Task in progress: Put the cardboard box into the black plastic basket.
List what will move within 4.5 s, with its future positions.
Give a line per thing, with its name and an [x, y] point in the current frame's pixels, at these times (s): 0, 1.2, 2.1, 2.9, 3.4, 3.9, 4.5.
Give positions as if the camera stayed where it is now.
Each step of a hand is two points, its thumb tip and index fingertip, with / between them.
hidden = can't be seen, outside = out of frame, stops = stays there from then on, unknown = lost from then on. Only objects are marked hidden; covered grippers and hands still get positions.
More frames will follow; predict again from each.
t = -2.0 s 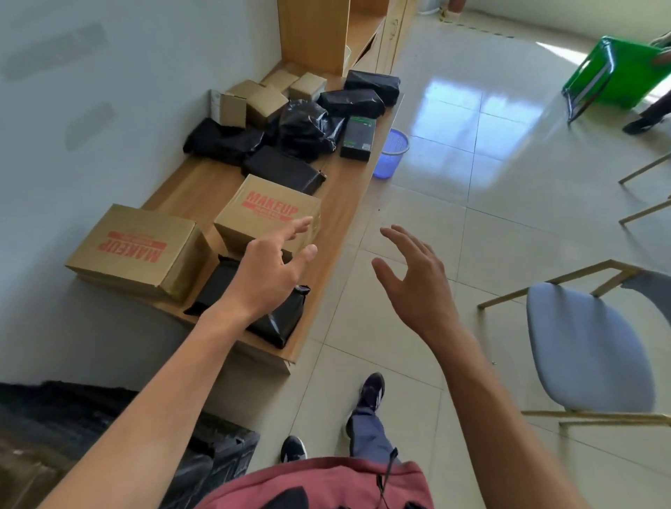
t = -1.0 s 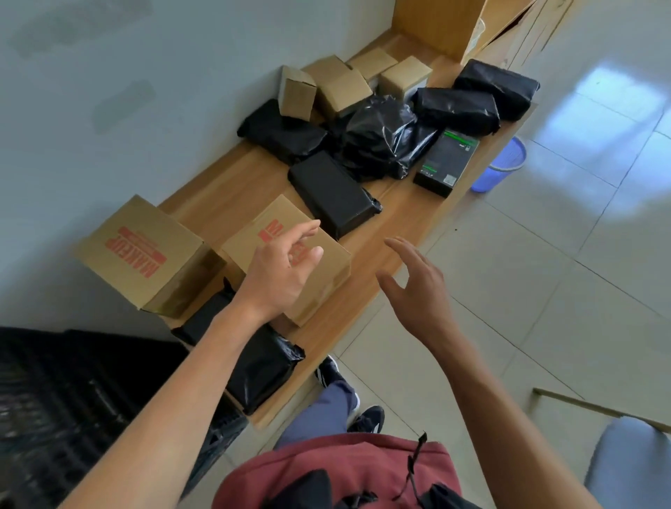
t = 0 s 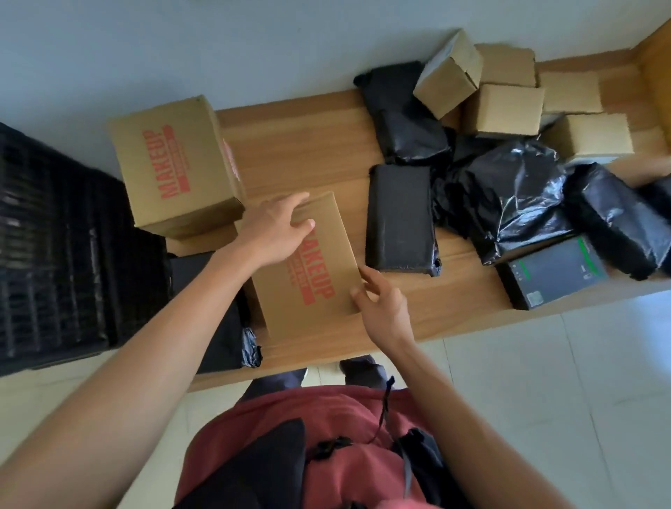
cardboard box with red MAKEUP print: [302, 264] [293, 240] [274, 157] [285, 149] [289, 131] [247, 180] outside
left hand: [314, 217]/[307, 190] [247, 277]/[227, 260] [214, 214]/[215, 194] [235, 223]/[204, 187] [225, 216]/[189, 181] [197, 296]/[148, 263] outside
right hand: [359, 288]/[357, 264] [345, 250]/[340, 231] [373, 193]/[370, 162] [382, 166]/[349, 155] [352, 184]/[391, 121] [335, 210]/[361, 133] [66, 416]/[44, 333]

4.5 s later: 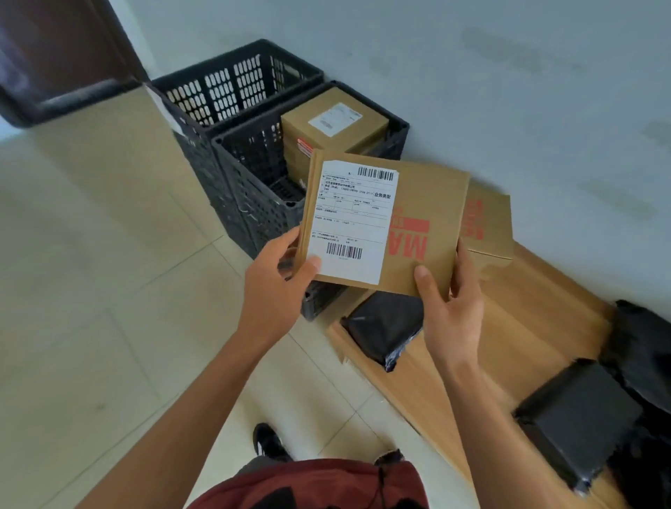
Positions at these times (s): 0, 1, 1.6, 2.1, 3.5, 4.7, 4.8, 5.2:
cardboard box with red MAKEUP print: [383, 226] [251, 105] [275, 120] [270, 129] [279, 178] stops
left hand: [311, 255]/[302, 224] [194, 126]/[192, 103] [229, 131]/[235, 108] [234, 125]/[245, 113] [266, 170]/[267, 169] [257, 144]/[268, 146] [250, 135]/[263, 135] [266, 116]/[281, 111]
right hand: [422, 267]/[456, 234] [274, 142]/[300, 118] [285, 149]/[305, 135] [274, 160]/[289, 152] [281, 201]/[300, 205] [286, 183]/[296, 186] [285, 172]/[297, 173] [298, 142]/[313, 140]

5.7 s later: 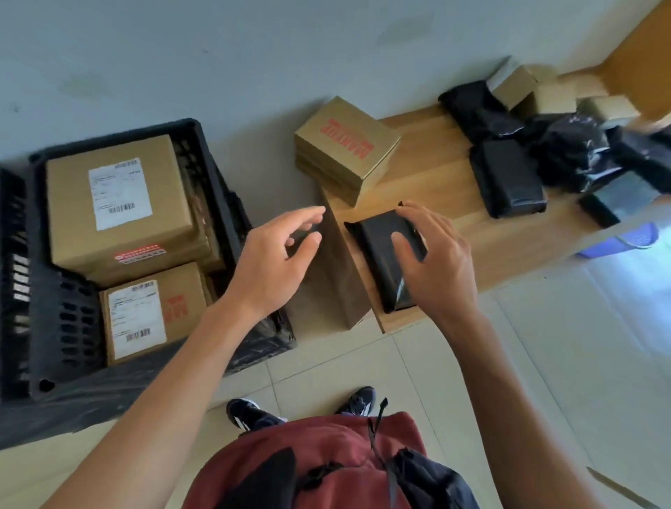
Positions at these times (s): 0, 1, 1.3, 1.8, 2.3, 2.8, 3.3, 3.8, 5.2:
cardboard box with red MAKEUP print: [347, 149] [347, 149] [347, 149] [344, 147] [356, 142] [368, 133] [396, 164] [389, 165] [378, 95]
left hand: [311, 234]/[320, 205] [342, 150]/[341, 133] [332, 146]/[323, 129] [359, 163]/[339, 169] [363, 164]/[351, 151] [391, 162]/[373, 151] [411, 183]/[387, 176] [431, 148]/[396, 151] [411, 127]/[389, 123]
right hand: [400, 236]/[401, 209] [427, 169]/[429, 151] [410, 174]/[414, 158] [388, 149]/[400, 125] [403, 144]/[409, 137] [433, 136]/[438, 113] [436, 171]/[439, 148] [459, 163]/[442, 132] [472, 108]/[459, 107]

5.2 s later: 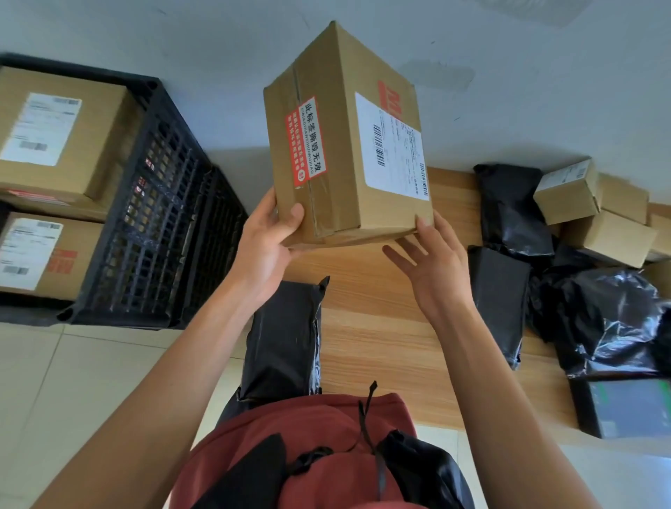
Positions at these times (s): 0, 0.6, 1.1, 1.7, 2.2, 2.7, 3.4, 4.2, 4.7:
cardboard box with red MAKEUP print: [348, 142] [354, 147] [367, 144] [358, 160] [337, 169] [285, 182] outside outside outside
left hand: [307, 212]/[304, 190] [342, 231]/[308, 183] [354, 242]/[326, 187] [268, 188]/[263, 159] [274, 217]/[247, 165] [214, 236]/[173, 185] outside outside outside
right hand: [417, 220]/[415, 207] [415, 217]/[433, 192] [402, 214]/[412, 214] [426, 200]/[433, 192] [416, 194]/[428, 163] [362, 213]/[366, 173] [8, 314]/outside outside outside

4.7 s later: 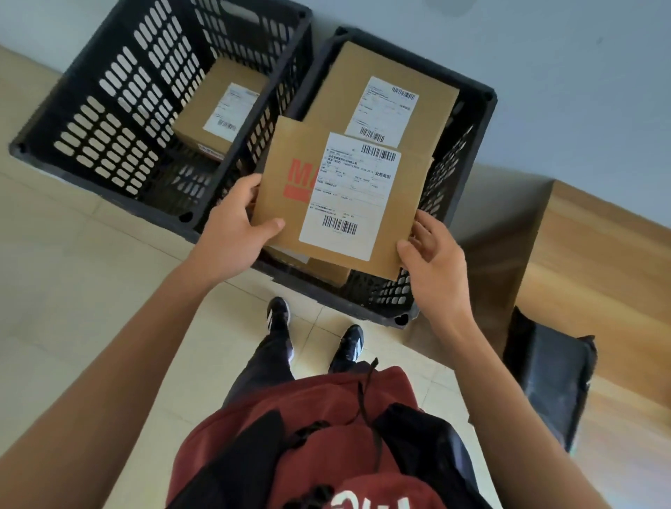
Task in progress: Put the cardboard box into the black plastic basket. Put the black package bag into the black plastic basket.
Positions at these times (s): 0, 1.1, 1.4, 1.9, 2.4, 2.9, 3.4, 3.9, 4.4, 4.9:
cardboard box with red MAKEUP print: [344, 197] [326, 219] [330, 217] [319, 215] [320, 215] [321, 221] stops
left hand: [280, 218]/[268, 175] [288, 243]/[285, 194] [296, 236]/[287, 192] [302, 253]/[293, 217] [299, 259]/[296, 213] [271, 224]/[284, 213] [360, 249]/[378, 222] [559, 438]/[589, 407] outside [657, 417]/[664, 390]
right hand: [406, 241]/[415, 206] [365, 256]/[382, 237] [369, 256]/[380, 236] [358, 254]/[371, 233] [359, 253]/[374, 233] [358, 254]/[382, 236] [423, 282]/[462, 254] [611, 502]/outside outside outside

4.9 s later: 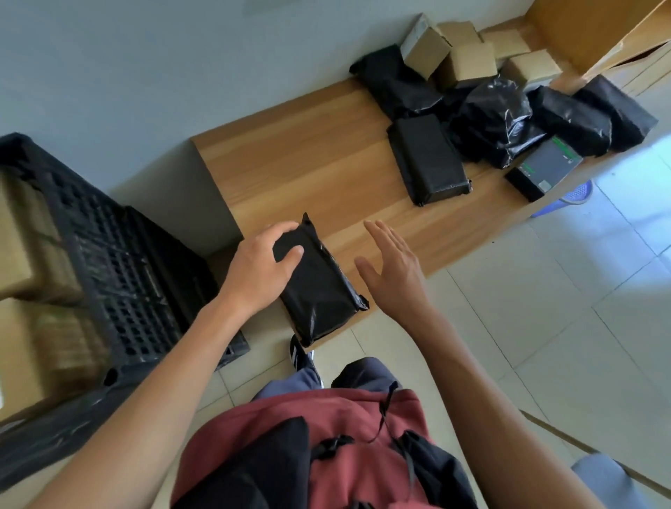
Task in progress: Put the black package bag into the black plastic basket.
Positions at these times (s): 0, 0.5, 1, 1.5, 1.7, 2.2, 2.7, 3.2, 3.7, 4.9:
black plastic package bag: [315, 283] [306, 278] [305, 276] [280, 194] [270, 152] [263, 114] [300, 92] [299, 102] [292, 121] outside
left hand: [299, 245]/[297, 221] [286, 278]/[258, 265] [309, 275]/[274, 270] [313, 189]/[245, 197] [317, 153]/[237, 162] [306, 131]/[271, 126] [310, 130]/[269, 93] [304, 155]/[283, 123] [295, 179]/[274, 138] outside
right hand: [358, 257]/[368, 219] [336, 272]/[336, 248] [337, 280]/[317, 265] [343, 204]/[304, 169] [347, 172]/[305, 131] [341, 131]/[326, 118] [363, 114]/[353, 86] [359, 127]/[354, 86] [354, 150]/[343, 108] outside

